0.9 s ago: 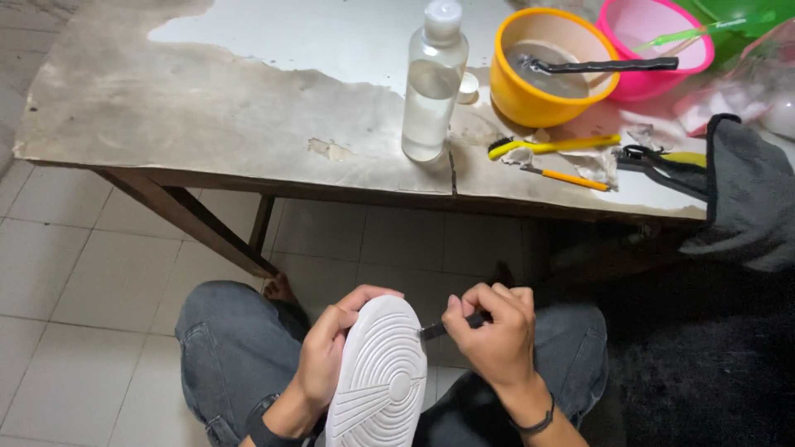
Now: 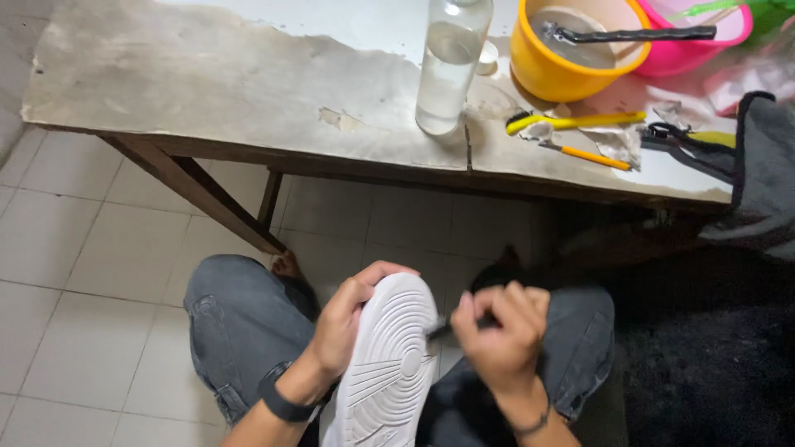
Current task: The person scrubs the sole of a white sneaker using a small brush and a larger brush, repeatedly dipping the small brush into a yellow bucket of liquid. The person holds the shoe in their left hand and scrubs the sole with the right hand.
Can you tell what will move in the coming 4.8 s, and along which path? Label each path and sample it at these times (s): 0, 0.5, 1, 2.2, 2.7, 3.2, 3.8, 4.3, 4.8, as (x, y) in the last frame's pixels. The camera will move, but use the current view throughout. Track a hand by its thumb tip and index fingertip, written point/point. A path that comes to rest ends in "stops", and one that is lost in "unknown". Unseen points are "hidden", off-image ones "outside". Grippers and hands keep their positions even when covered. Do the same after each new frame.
small black brush: (462, 324) (455, 322) (463, 323) (449, 315) (450, 317) (458, 303) (458, 295) (459, 287) (448, 289)
right hand: (465, 297)/(475, 322) (460, 292)/(469, 317) (461, 296)/(469, 319) (449, 293)/(454, 316) (445, 291)/(455, 317) (448, 282)/(460, 305) (445, 274)/(457, 296) (446, 266)/(462, 289) (443, 263)/(458, 285)

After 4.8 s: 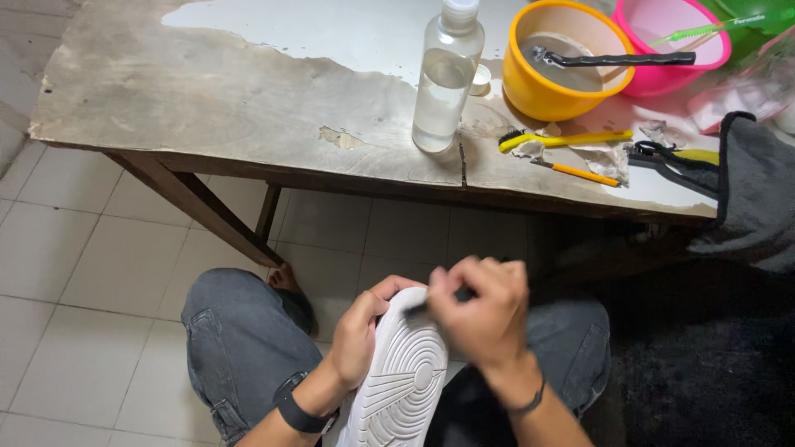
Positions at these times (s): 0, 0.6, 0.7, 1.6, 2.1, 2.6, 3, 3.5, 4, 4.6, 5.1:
white sneaker: (400, 374) (400, 380) (396, 382) (392, 382) (389, 377) (388, 376) (385, 375) (388, 372) (386, 337) (370, 370) (383, 395)
small black brush: (447, 300) (444, 294) (423, 331) (437, 356) (440, 374) (454, 365) (466, 341) (434, 353) (548, 169) (540, 184) (540, 184)
gray cloth: (754, 196) (754, 196) (754, 196) (754, 196) (754, 196) (754, 196) (754, 196) (754, 196) (754, 196) outside (389, 272)
left hand: (389, 303)/(427, 298) (389, 301)/(427, 297) (389, 302)/(428, 299) (383, 305)/(420, 296) (375, 299)/(414, 293) (375, 298)/(414, 292) (373, 296)/(410, 290) (377, 297)/(411, 288) (353, 299)/(400, 285) (348, 302)/(392, 287) (388, 293)/(397, 293)
right hand: (442, 274)/(456, 296) (440, 265)/(457, 288) (416, 302)/(435, 322) (442, 319)/(455, 338) (444, 335)/(459, 358) (454, 333)/(466, 357) (458, 324)/(468, 346) (434, 326)/(447, 351) (561, 198)/(544, 174) outside (384, 303)/(401, 286)

